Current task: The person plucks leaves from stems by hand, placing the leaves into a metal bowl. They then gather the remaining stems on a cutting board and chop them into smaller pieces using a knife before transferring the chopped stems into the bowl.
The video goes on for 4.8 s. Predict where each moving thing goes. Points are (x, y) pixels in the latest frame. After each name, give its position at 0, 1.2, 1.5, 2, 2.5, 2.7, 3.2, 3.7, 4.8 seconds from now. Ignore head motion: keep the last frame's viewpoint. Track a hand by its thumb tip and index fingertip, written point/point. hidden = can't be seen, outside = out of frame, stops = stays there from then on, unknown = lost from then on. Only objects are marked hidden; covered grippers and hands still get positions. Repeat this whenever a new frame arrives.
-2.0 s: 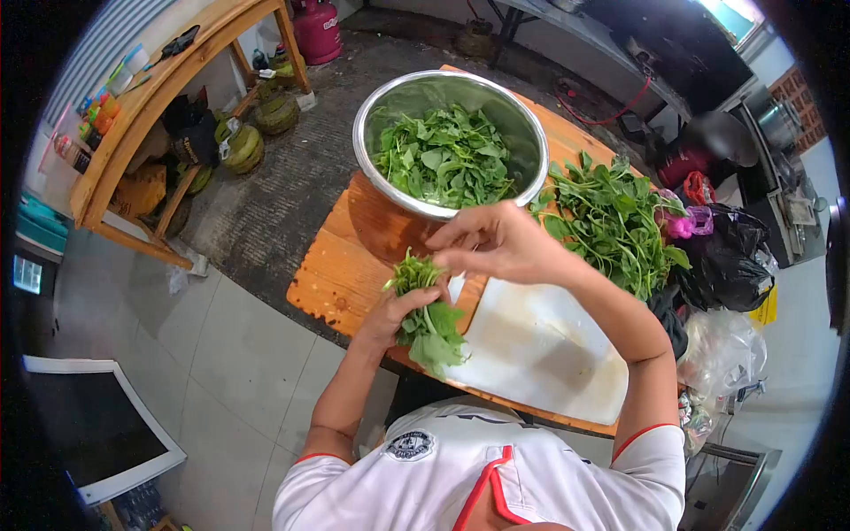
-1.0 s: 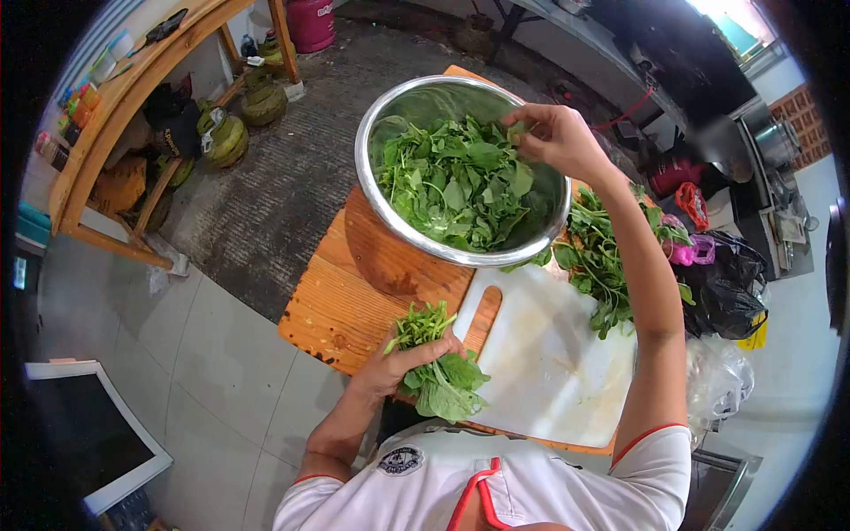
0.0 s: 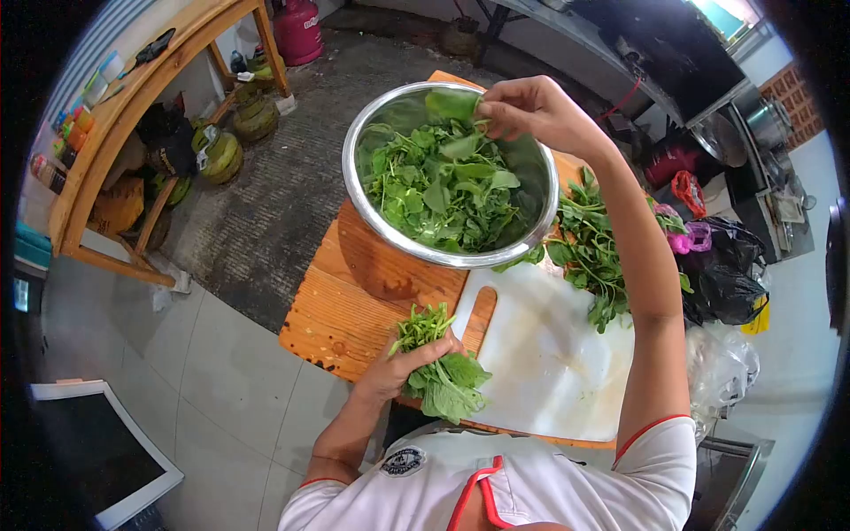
bunch of leafy green stems: (440, 365) (469, 372) (468, 369) (469, 377) (431, 351) (430, 353) (430, 346) (454, 353) (419, 332)
left hand: (443, 343)/(448, 353) (485, 359)/(474, 351) (479, 356)/(468, 342) (485, 367)/(474, 350) (438, 331)/(441, 334) (434, 337)/(436, 339) (447, 340)/(436, 333) (474, 356)/(472, 321) (428, 316)/(415, 311)
right hand: (484, 110)/(478, 116) (502, 361)/(499, 352) (509, 366)/(502, 356) (500, 371)/(496, 365) (493, 209)/(493, 193) (490, 188)/(491, 179) (524, 151)/(527, 154) (499, 339)/(500, 332) (524, 178)/(492, 150)

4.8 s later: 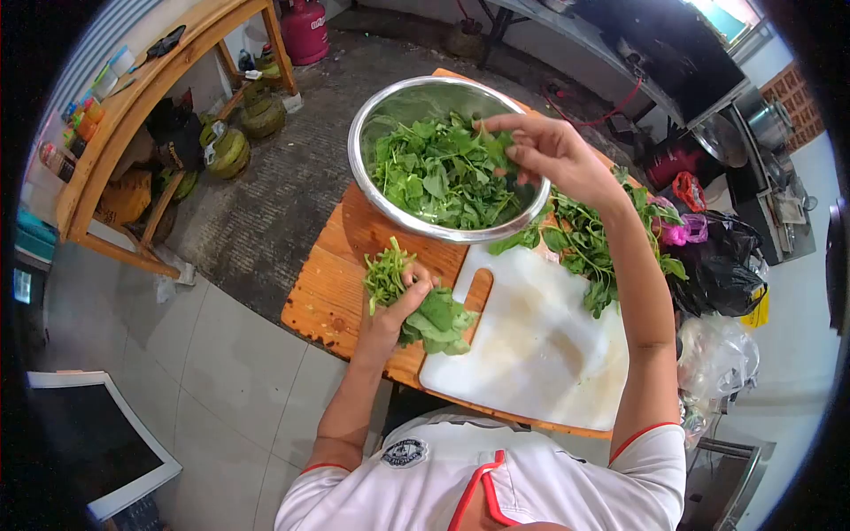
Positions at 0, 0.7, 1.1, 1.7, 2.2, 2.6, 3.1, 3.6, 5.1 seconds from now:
bunch of leafy green stems: (416, 303) (460, 349) (492, 375) (536, 380) (528, 358) (509, 363) (527, 367) (495, 253) (467, 194)
kitchen knife: (634, 370) (634, 370) (634, 370) (634, 370) (634, 370) (634, 370) (634, 370) (635, 352) (486, 199)
left hand: (424, 287)/(412, 283) (469, 338)/(468, 309) (501, 375)/(511, 325) (531, 380)/(550, 336) (515, 356)/(532, 266) (505, 352)/(543, 252) (528, 366)/(538, 340) (509, 272)/(499, 246) (495, 177)/(489, 176)
right hand: (513, 157)/(484, 133) (500, 336)/(495, 322) (538, 382)/(536, 365) (551, 380)/(553, 360) (522, 394)/(528, 330) (501, 348)/(519, 324) (541, 350)/(552, 328) (650, 371)/(657, 359) (525, 205)/(495, 199)

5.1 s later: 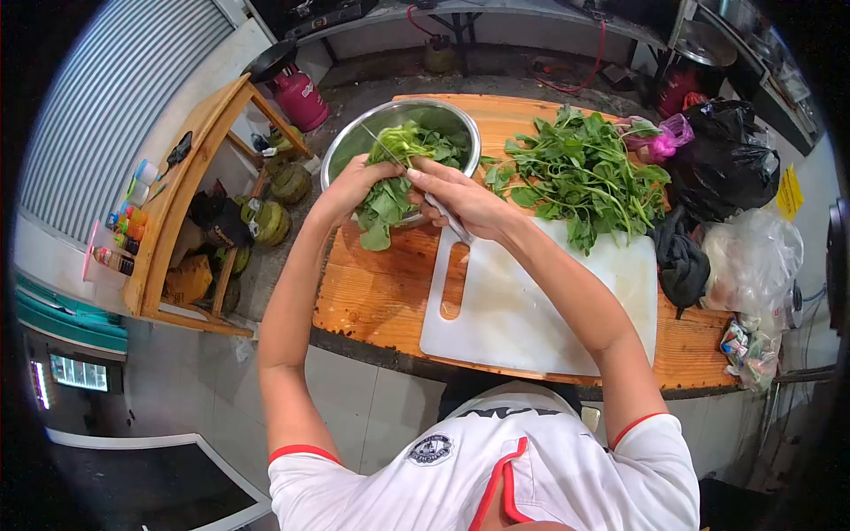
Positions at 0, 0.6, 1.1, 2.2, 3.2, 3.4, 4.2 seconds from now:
bunch of leafy green stems: (389, 183) (397, 192) (403, 187) (505, 324) (534, 298) (532, 298) (524, 301)
kitchen knife: (416, 182) (417, 176) (426, 172) (527, 279) (561, 254) (563, 261) (444, 136)
left hand: (400, 162)/(405, 164) (411, 179)/(420, 176) (413, 172)/(416, 160) (529, 300)/(519, 284) (541, 304)/(536, 282) (541, 304)/(538, 279) (537, 303)/(529, 280)
right hand: (411, 171)/(400, 178) (418, 162)/(419, 171) (421, 159)/(413, 153) (550, 302)/(537, 276) (578, 285)/(576, 268) (584, 288)/(580, 275) (455, 173)/(464, 159)

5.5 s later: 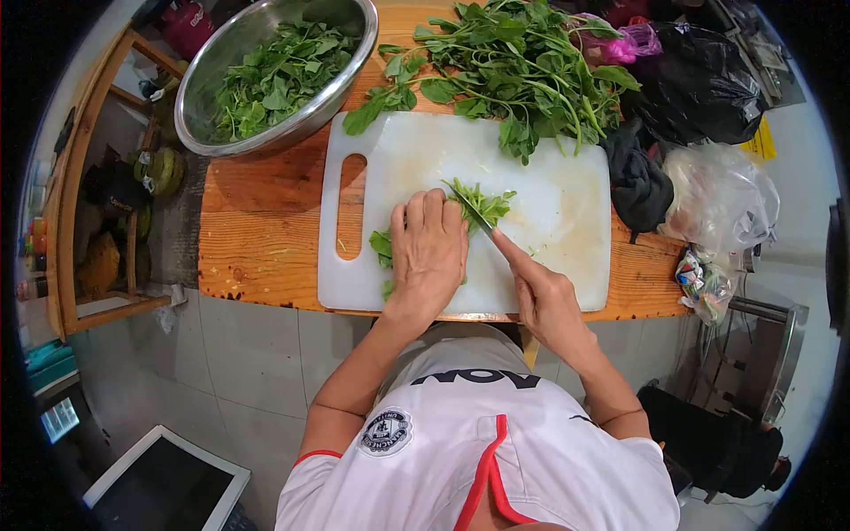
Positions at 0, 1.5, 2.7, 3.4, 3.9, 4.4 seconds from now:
bunch of leafy green stems: (452, 222) (458, 238) (453, 231) (453, 239) (447, 240) (441, 252)
kitchen knife: (487, 228) (502, 252) (472, 247) (483, 251) (496, 251) (475, 260)
left hand: (462, 227)/(452, 210) (464, 261)/(462, 236) (453, 261)/(449, 237) (455, 260)/(453, 237) (454, 261)/(445, 240) (447, 261)/(436, 241)
right hand: (516, 278)/(501, 231) (527, 294)/(517, 252) (498, 293)/(485, 248) (514, 293)/(502, 250) (522, 296)/(509, 252) (501, 311)/(489, 265)

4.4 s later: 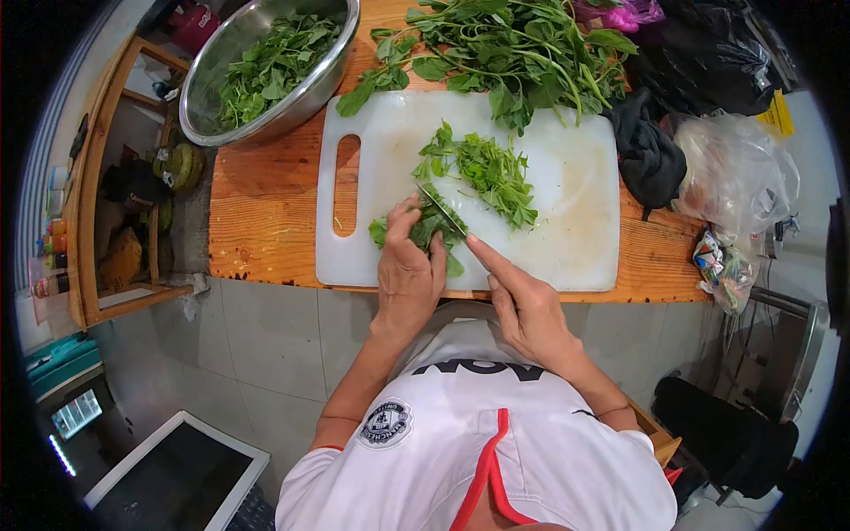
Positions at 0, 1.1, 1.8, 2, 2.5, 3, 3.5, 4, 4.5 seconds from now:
bunch of leafy green stems: (430, 226) (433, 225) (433, 216) (431, 216) (425, 225) (420, 222) (427, 227) (424, 231) (404, 260)
kitchen knife: (464, 232) (434, 220) (467, 247) (436, 223) (465, 209) (464, 209) (450, 229) (467, 206) (350, 170)
left hand: (438, 236)/(423, 215) (421, 242)/(418, 226) (419, 237)/(414, 225) (421, 239)/(415, 226) (422, 240)/(417, 226) (418, 240)/(415, 228) (421, 241)/(416, 227) (430, 246)/(417, 228) (398, 273)/(395, 250)
right hand: (493, 287)/(476, 236) (474, 268)/(445, 222) (498, 291)/(472, 245) (474, 268)/(447, 225) (498, 255)/(477, 211) (502, 258)/(472, 214) (498, 265)/(460, 225) (502, 251)/(476, 206) (382, 210)/(379, 174)

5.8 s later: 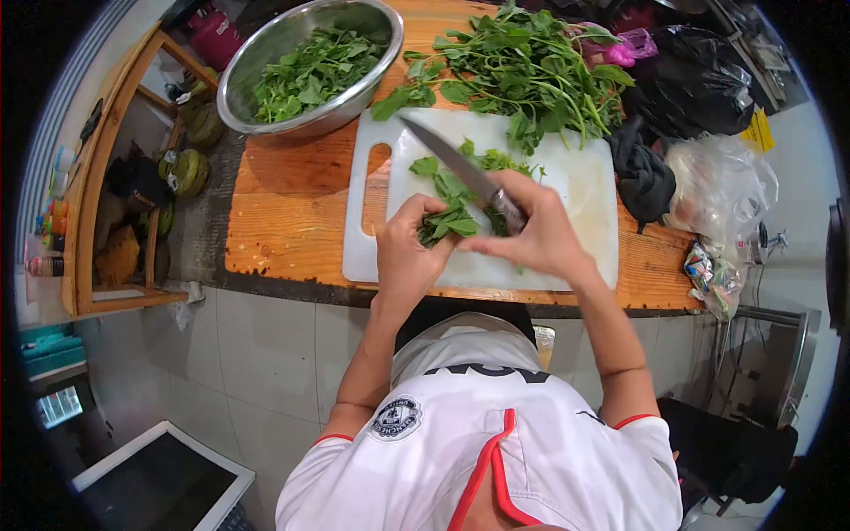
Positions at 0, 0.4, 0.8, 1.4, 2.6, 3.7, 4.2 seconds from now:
bunch of leafy green stems: (449, 215) (454, 221) (456, 237) (463, 228) (464, 227) (483, 204) (483, 204)
kitchen knife: (467, 174) (448, 193) (453, 218) (480, 225) (467, 242) (475, 246) (459, 264)
left hand: (450, 231)/(438, 213) (459, 238)/(443, 219) (463, 255)/(453, 250) (453, 250)/(449, 243) (448, 247)/(447, 240) (420, 242)/(412, 227) (429, 260)/(427, 254)
right hand: (473, 225)/(478, 183) (477, 229)/(473, 210) (479, 244)/(481, 232) (497, 262)/(490, 218) (494, 293)/(477, 245) (506, 289)/(487, 246) (491, 307)/(469, 263)

